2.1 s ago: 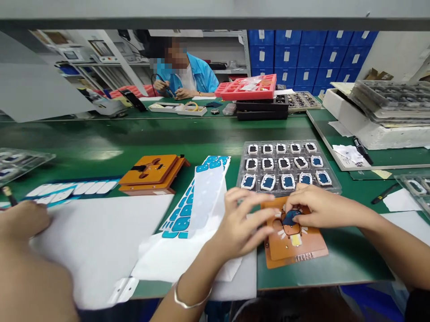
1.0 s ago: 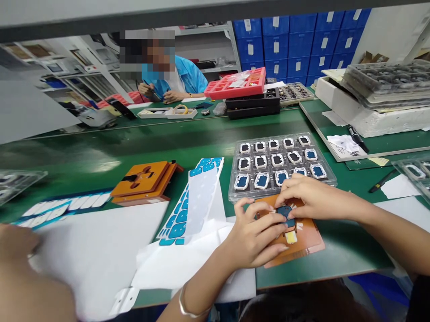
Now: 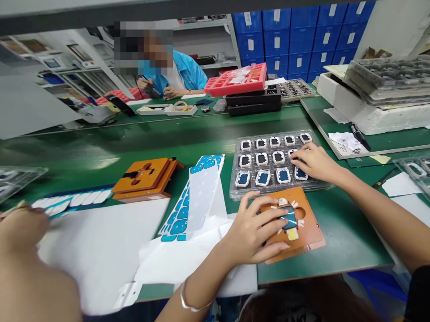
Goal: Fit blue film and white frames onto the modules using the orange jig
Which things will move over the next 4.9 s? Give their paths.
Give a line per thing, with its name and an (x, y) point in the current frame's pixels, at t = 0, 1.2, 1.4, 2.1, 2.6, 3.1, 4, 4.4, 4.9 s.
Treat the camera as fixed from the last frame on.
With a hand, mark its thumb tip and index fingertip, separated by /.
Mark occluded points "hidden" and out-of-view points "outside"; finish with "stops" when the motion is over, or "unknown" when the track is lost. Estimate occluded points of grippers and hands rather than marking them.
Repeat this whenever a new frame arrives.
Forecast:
white module frame: (294, 156) (298, 206) (300, 205) (290, 214) (286, 216) (289, 217) (282, 228) (281, 229) (287, 231)
blue film piece: (288, 217) (289, 220) (290, 219) (290, 216) (286, 217) (288, 218) (281, 227) (282, 228) (287, 230)
left hand: (288, 244)/(292, 224) (289, 244)/(293, 224) (289, 244)/(292, 224) (287, 231)/(282, 203) (288, 231)/(284, 204) (291, 249)/(291, 202) (297, 256)/(280, 214) (292, 260)/(282, 212) (294, 256)/(290, 217)
right hand: (293, 160)/(289, 161) (305, 210)/(298, 207) (305, 214)/(299, 205) (297, 226)/(290, 211) (293, 230)/(288, 215) (295, 225)/(292, 210) (292, 239)/(281, 219) (291, 241)/(280, 222) (293, 232)/(285, 223)

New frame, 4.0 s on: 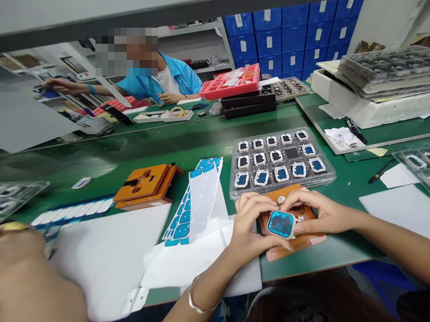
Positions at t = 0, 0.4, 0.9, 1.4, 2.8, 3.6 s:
white module frame: (282, 224) (279, 226) (286, 227) (301, 189) hidden (290, 152)
blue film piece: (281, 224) (282, 226) (287, 227) (302, 189) hidden hidden
blue film piece: hidden hidden hidden hidden (243, 151) (271, 179)
blue film piece: hidden hidden hidden hidden (226, 142) (247, 150)
white film backing sheet: (204, 201) (204, 201) (204, 201) (204, 197) (205, 175) (204, 169)
left hand: (297, 252)/(279, 211) (292, 256)/(280, 209) (294, 251)/(289, 213) (207, 165)/(193, 158) (221, 167)/(211, 143) (218, 176)/(220, 144)
right hand: (291, 235)/(281, 216) (290, 237)/(279, 220) (293, 229)/(285, 220) (302, 183)/(304, 179) (281, 166)/(268, 161) (281, 176)/(274, 185)

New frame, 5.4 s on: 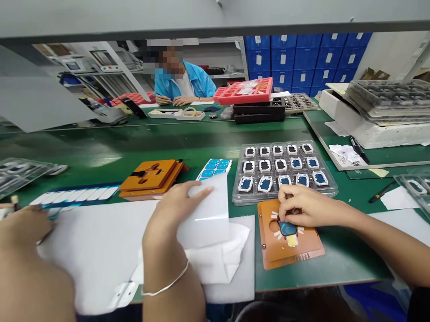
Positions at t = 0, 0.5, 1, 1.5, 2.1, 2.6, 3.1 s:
white module frame: (281, 165) (281, 165) (280, 165) (286, 169) (298, 202) (298, 203) (296, 212)
right hand: (287, 216)/(284, 225) (285, 218)/(282, 222) (285, 175)/(280, 170) (288, 170)/(286, 163) (306, 213)/(307, 212) (305, 211)/(303, 206) (301, 224)/(305, 210)

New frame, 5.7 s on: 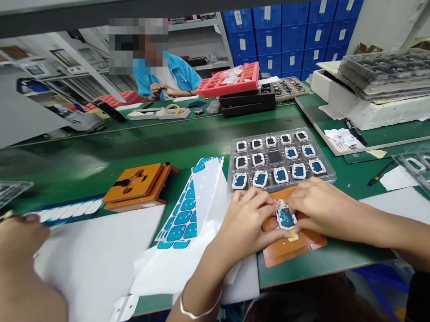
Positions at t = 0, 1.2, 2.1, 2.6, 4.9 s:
white module frame: (286, 216) (271, 204) (276, 157) hidden (276, 158)
blue film piece: (286, 217) (271, 204) (276, 157) hidden (276, 158)
blue film piece: (198, 167) (198, 167) (205, 162) (262, 151) (289, 222)
white film backing sheet: (209, 197) (209, 197) (213, 192) (247, 193) hidden
left hand: (295, 236)/(283, 209) (282, 218)/(272, 187) (216, 186)/(190, 174) (233, 218)/(245, 209) outside

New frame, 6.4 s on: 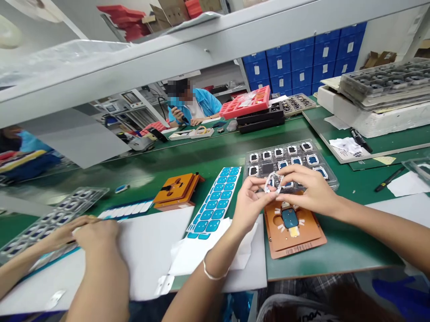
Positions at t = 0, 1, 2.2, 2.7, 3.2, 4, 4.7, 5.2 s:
white module frame: (272, 182) (296, 208) (292, 219) (302, 204) (300, 213) (305, 214) (276, 165) (267, 168)
blue film piece: (290, 218) (287, 218) (291, 219) (301, 204) (300, 213) (304, 214) (276, 165) (267, 168)
left hand: (278, 192)/(266, 183) (290, 235)/(289, 218) (297, 244)/(295, 200) (229, 191)/(217, 186) unknown
right hand: (278, 197)/(280, 189) (301, 220)/(299, 210) (296, 235)/(291, 207) (312, 216)/(297, 196) (310, 227)/(295, 204) (310, 226)/(297, 206) (273, 173)/(270, 162) (284, 200)/(276, 194)

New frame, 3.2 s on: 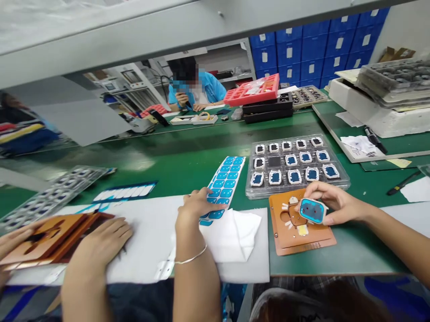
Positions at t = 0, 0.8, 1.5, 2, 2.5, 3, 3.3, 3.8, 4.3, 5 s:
white module frame: (312, 211) (316, 212) (286, 158) (275, 161) stops
white module frame: (259, 163) (259, 163) (259, 163) (259, 163) (259, 163) (259, 163) (259, 163) (260, 163) (283, 180) (308, 208)
blue film piece: (312, 211) (315, 212) (286, 158) (275, 161) stops
blue film piece: hidden hidden hidden (286, 195) (300, 208) (300, 215) (300, 218) stops
right hand: (324, 227)/(308, 201) (323, 226)/(309, 203) (283, 167)/(280, 155) (294, 196)/(286, 189) (313, 206)/(303, 213) (313, 212)/(303, 222) (311, 206)/(302, 218) (260, 171)/(257, 168) (289, 178)/(280, 179) (314, 219)/(309, 208)

